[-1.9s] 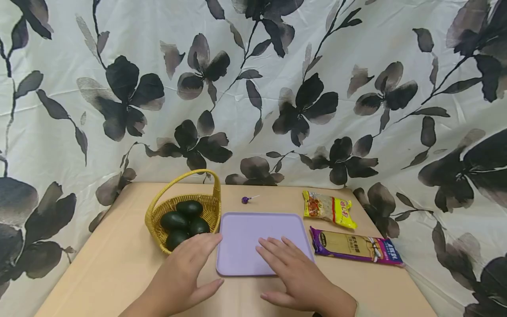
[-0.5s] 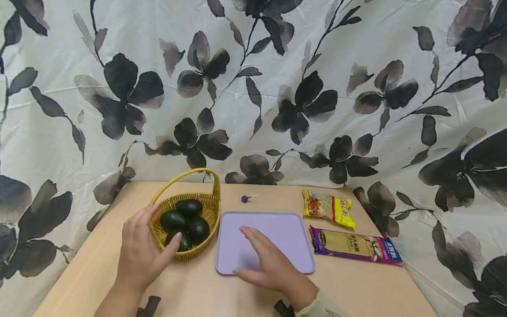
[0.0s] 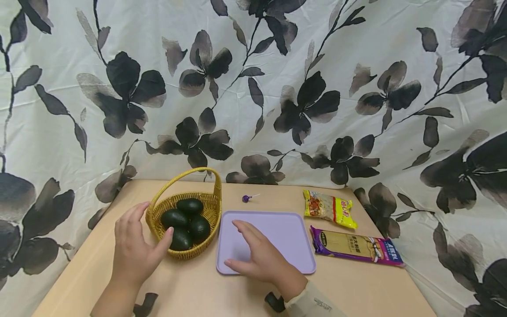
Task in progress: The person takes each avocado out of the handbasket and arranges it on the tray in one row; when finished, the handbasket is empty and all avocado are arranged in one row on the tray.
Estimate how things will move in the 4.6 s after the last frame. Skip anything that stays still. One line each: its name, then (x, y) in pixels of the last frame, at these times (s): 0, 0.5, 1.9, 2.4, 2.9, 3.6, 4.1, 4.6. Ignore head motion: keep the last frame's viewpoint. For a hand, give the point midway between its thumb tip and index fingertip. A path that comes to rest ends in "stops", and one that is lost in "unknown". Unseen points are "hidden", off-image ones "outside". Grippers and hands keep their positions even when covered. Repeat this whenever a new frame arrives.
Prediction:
left hand: (155, 218) (148, 218) (147, 224) stops
right hand: (226, 242) (215, 230) (199, 219) (193, 218) (188, 220) (188, 229) (188, 224) (188, 224)

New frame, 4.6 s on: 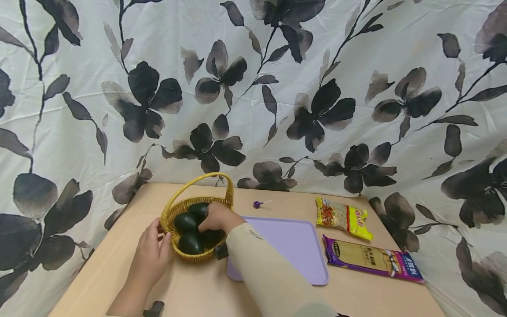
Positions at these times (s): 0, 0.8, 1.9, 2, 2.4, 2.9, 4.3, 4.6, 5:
dark green avocado: (211, 236) (217, 221) (243, 226) (246, 227) (249, 231) (246, 237) (238, 245) stops
right hand: (201, 229) (207, 214) (235, 218) (239, 219) (242, 228) (240, 233) (236, 233) (235, 229) (232, 227)

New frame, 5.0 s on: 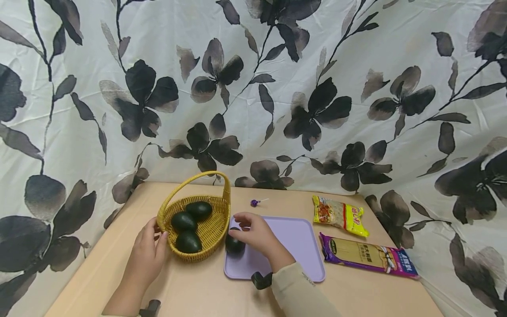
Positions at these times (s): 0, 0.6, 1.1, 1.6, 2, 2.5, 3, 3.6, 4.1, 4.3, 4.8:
dark green avocado: (189, 242) (189, 242) (189, 242) (189, 242) (189, 242) (189, 242) (190, 242) (191, 241) (193, 240) (194, 240) (202, 232)
right hand: (229, 225) (213, 226) (201, 225) (186, 232) (182, 235) (178, 237) (179, 239) (180, 241) (181, 241) (183, 240) (189, 230)

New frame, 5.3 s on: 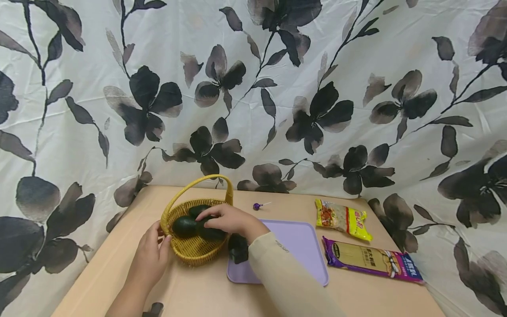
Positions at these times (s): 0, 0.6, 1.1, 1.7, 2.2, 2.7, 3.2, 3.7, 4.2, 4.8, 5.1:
dark green avocado: (212, 229) (229, 223) (244, 225) (260, 234) (260, 241) stops
right hand: (198, 225) (218, 222) (234, 219) (250, 227) (251, 235) (250, 235) (252, 233) (252, 227) (229, 217) (203, 215) (195, 217)

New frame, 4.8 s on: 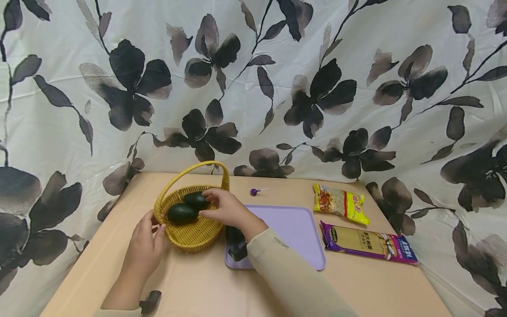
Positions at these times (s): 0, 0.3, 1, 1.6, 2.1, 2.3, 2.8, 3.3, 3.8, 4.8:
dark green avocado: (182, 214) (182, 214) (182, 214) (181, 214) (179, 220) (179, 221) (182, 224) (183, 226) (185, 223) (194, 210)
right hand: (197, 206) (189, 208) (175, 208) (174, 209) (173, 216) (175, 219) (172, 219) (171, 222) (173, 217) (183, 205)

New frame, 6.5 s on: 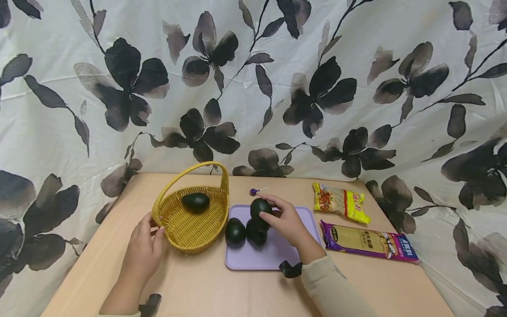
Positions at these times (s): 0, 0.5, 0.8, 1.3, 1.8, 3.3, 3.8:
dark green avocado: (261, 214) (272, 222) (275, 225) (277, 230) (277, 234) (278, 235) hidden
right hand: (258, 206) (269, 213) (271, 216) (273, 221) (273, 224) (261, 211) (240, 205)

